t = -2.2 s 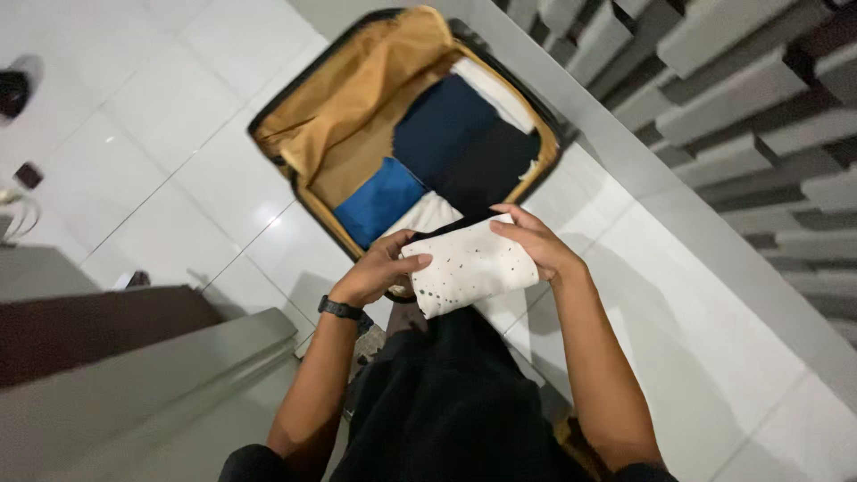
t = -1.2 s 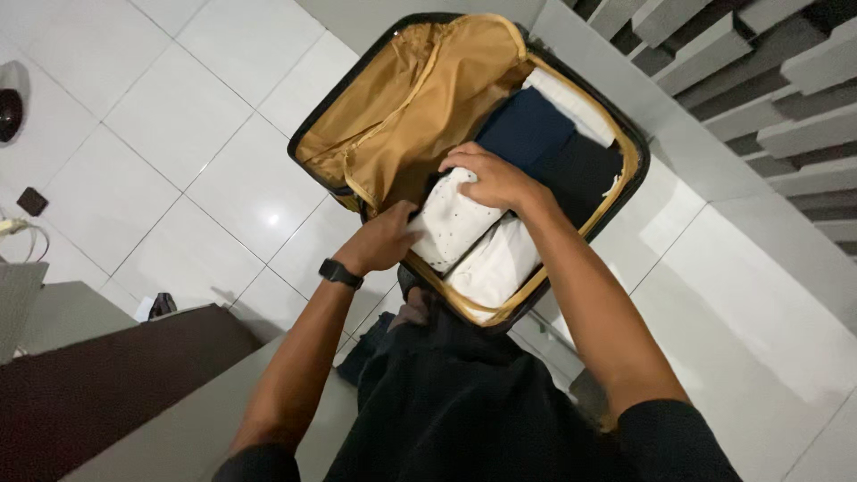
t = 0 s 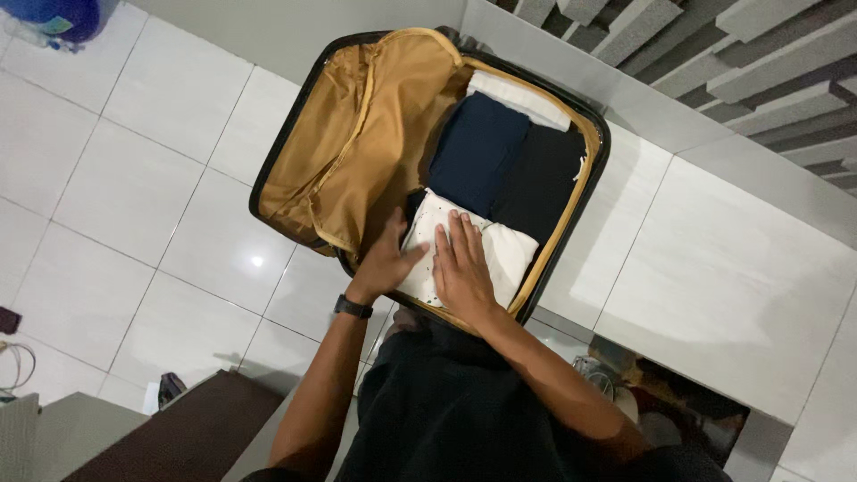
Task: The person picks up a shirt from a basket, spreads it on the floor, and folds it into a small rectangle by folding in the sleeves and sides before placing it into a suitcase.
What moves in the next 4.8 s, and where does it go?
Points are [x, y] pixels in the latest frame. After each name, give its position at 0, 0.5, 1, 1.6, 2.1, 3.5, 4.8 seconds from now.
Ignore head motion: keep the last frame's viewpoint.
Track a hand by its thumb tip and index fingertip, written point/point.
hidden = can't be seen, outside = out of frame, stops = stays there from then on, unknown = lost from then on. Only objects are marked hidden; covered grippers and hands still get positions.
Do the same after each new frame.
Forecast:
folded white speckled shirt: [439, 252] [455, 248] [463, 254] [471, 249] [473, 249] [501, 237] [501, 237]
left hand: [428, 246]/[395, 206] [431, 230]/[428, 201] [436, 230]/[433, 203] [433, 248]/[441, 219] [431, 268]/[441, 229] [464, 141]/[453, 129] [511, 145]/[480, 113]
right hand: [435, 258]/[440, 224] [429, 271]/[445, 216] [437, 258]/[448, 215] [430, 259]/[449, 211] [423, 278]/[445, 211] [483, 135]/[521, 100] [544, 166]/[583, 137]

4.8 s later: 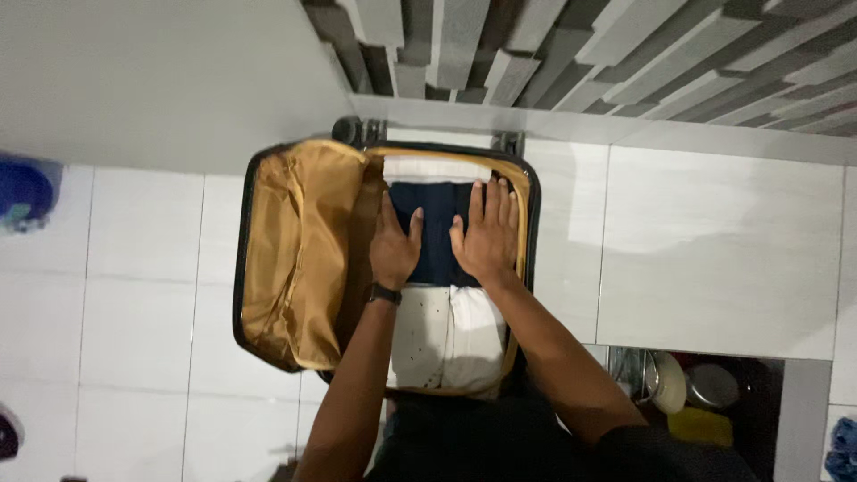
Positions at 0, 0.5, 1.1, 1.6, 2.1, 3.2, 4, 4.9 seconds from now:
folded white speckled shirt: [419, 336] [419, 336] [431, 312] [420, 320] stops
left hand: [420, 211]/[384, 190] [419, 223]/[391, 195] [430, 273]/[381, 242] [468, 364]/[457, 355] [461, 374]/[453, 370] [466, 374]/[463, 381] [409, 294]/[377, 287] [393, 249]/[358, 226]
right hand: [457, 219]/[481, 182] [467, 214]/[485, 183] [479, 251]/[489, 222] [480, 315]/[461, 301] [478, 298]/[473, 293] [467, 290]/[455, 283] [447, 285]/[444, 247] [418, 273]/[435, 235]

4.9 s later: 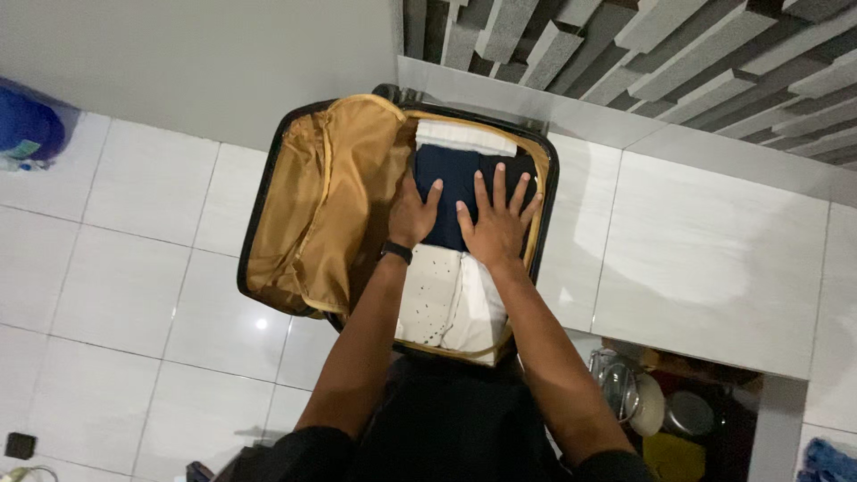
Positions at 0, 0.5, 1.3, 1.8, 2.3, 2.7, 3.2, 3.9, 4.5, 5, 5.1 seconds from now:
folded white speckled shirt: [428, 295] [428, 295] [428, 295] [425, 271] [417, 277] [407, 282] [409, 271] [404, 289] [432, 294] stops
left hand: [439, 182]/[408, 159] [441, 186]/[420, 160] [417, 212]/[383, 199] [415, 255]/[393, 259] [407, 257]/[382, 251] [394, 274]/[379, 264] [383, 292]/[368, 260] [380, 297]/[360, 258] [427, 255]/[395, 222] [485, 232]/[465, 191] [502, 231]/[481, 188]
right hand: [461, 205]/[481, 173] [511, 197]/[547, 167] [505, 206]/[546, 176] [478, 262]/[524, 219] [454, 284]/[461, 250] [395, 292]/[384, 258] [388, 289]/[373, 261] [389, 313]/[375, 273] [478, 270]/[492, 235] [545, 273]/[560, 239] [573, 268]/[588, 236]

